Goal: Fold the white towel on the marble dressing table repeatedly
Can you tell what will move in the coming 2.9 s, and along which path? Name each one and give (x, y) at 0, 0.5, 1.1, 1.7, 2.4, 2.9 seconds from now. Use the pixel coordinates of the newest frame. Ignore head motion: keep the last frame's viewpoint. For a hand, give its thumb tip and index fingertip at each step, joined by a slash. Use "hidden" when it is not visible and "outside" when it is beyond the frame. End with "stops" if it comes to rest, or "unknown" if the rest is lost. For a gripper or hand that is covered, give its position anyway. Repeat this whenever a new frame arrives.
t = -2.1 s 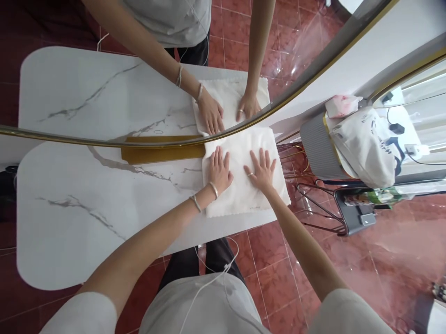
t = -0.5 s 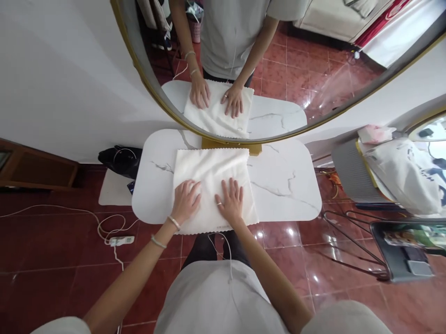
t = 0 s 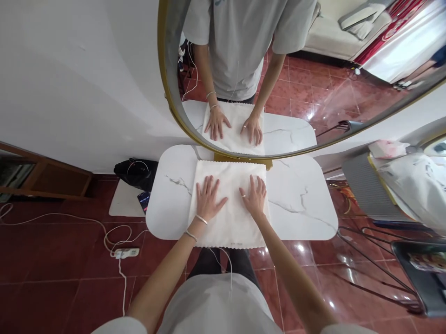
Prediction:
white towel: (229, 201) (204, 202) (194, 176) (193, 190) (188, 180) (208, 206)
left hand: (227, 197)/(219, 180) (199, 185)/(196, 174) (194, 156)/(191, 146) (182, 203)/(175, 189) (170, 189)/(165, 179) (189, 219)/(186, 205)
right hand: (241, 190)/(249, 178) (213, 187)/(213, 173) (199, 158)/(203, 147) (206, 176)/(203, 167) (171, 175)/(171, 162) (209, 225)/(205, 210)

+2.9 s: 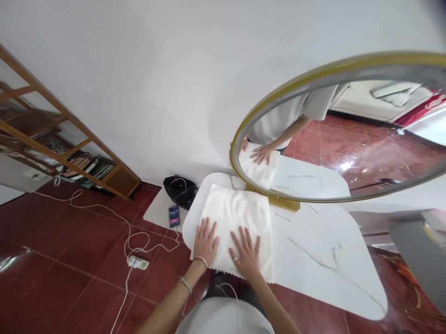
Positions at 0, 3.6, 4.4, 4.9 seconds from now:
white towel: (235, 229) (259, 231) (317, 256) (419, 164)
left hand: (216, 237)/(217, 223) (236, 239)/(235, 228) (330, 250)/(345, 261) outside
right hand: (233, 249)/(232, 233) (266, 261)/(261, 244) (304, 258)/(292, 255) outside

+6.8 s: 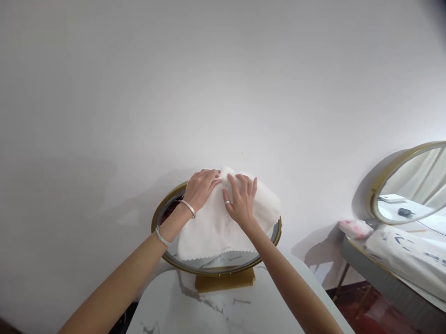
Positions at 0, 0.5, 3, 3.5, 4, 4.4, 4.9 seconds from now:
white towel: (224, 217) (240, 221) (208, 230) (210, 234) (219, 263) (217, 207) (229, 269)
left hand: (221, 180)/(222, 176) (259, 189)/(265, 189) (180, 231)/(180, 233) (184, 236)/(183, 238) (194, 270)/(193, 269) (205, 216)/(199, 204) (224, 287)/(227, 276)
right hand: (227, 191)/(228, 176) (265, 209)/(276, 198) unknown

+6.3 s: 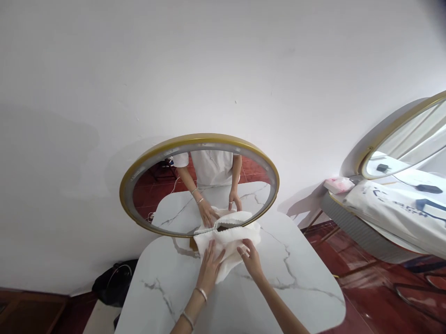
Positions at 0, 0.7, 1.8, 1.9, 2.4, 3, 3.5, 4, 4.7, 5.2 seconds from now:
white towel: (228, 247) (227, 286) (264, 320) (269, 325) (271, 319) (269, 316) (299, 326) (338, 282) (324, 306) (292, 287)
left hand: (217, 260)/(226, 249) (204, 275)/(199, 267) (229, 304)/(226, 299) (234, 303)/(228, 297) (238, 290)/(231, 289) (233, 294)/(218, 282) (235, 323)/(226, 313) (269, 302)/(259, 301) (257, 256)/(261, 264) (254, 260)/(251, 244)
right hand: (239, 247)/(241, 240) (251, 263)/(255, 255) outside/(286, 311) outside/(291, 324) outside/(305, 323) outside (340, 304)/(337, 298) (416, 268)/(405, 266) (335, 241)/(336, 244) (295, 260)/(288, 249)

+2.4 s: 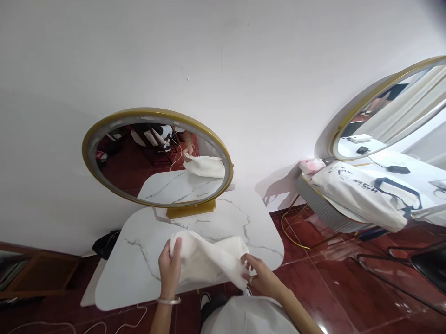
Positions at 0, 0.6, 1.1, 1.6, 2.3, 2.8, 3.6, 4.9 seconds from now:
white towel: (210, 261) (210, 260) (221, 261) (239, 226) (251, 253) (242, 245) (244, 248) (239, 233)
left hand: (181, 238)/(182, 241) (178, 242)/(174, 236) (171, 256)/(170, 252) (182, 236)/(179, 238) (209, 219)/(212, 226) (214, 225)/(214, 213) (210, 215)/(209, 217) (231, 224)/(234, 213)
right hand: (246, 277)/(241, 267) (234, 276)/(231, 275) (255, 248)/(260, 246) (300, 217)/(301, 218) (277, 209)/(278, 211) (251, 227)/(248, 218) (243, 223)/(244, 210) (241, 215)/(242, 203)

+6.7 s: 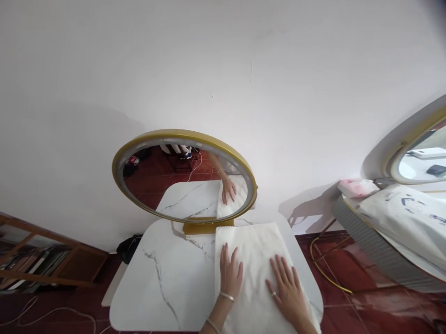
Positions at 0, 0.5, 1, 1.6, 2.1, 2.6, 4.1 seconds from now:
white towel: (259, 276) (241, 277) (200, 275) (210, 279) (169, 287) (165, 271) (164, 259)
left hand: (237, 263)/(236, 248) (222, 254)/(220, 239) (190, 253)/(196, 239) (203, 298)/(201, 275) (160, 297)/(162, 279) (162, 243)/(164, 233) (157, 262)/(157, 247)
right hand: (267, 282)/(271, 261) (253, 287)/(255, 266) (209, 248)/(209, 233) (218, 248)/(216, 234) (185, 254)/(182, 240) (173, 241)/(177, 226) (165, 256)/(168, 241)

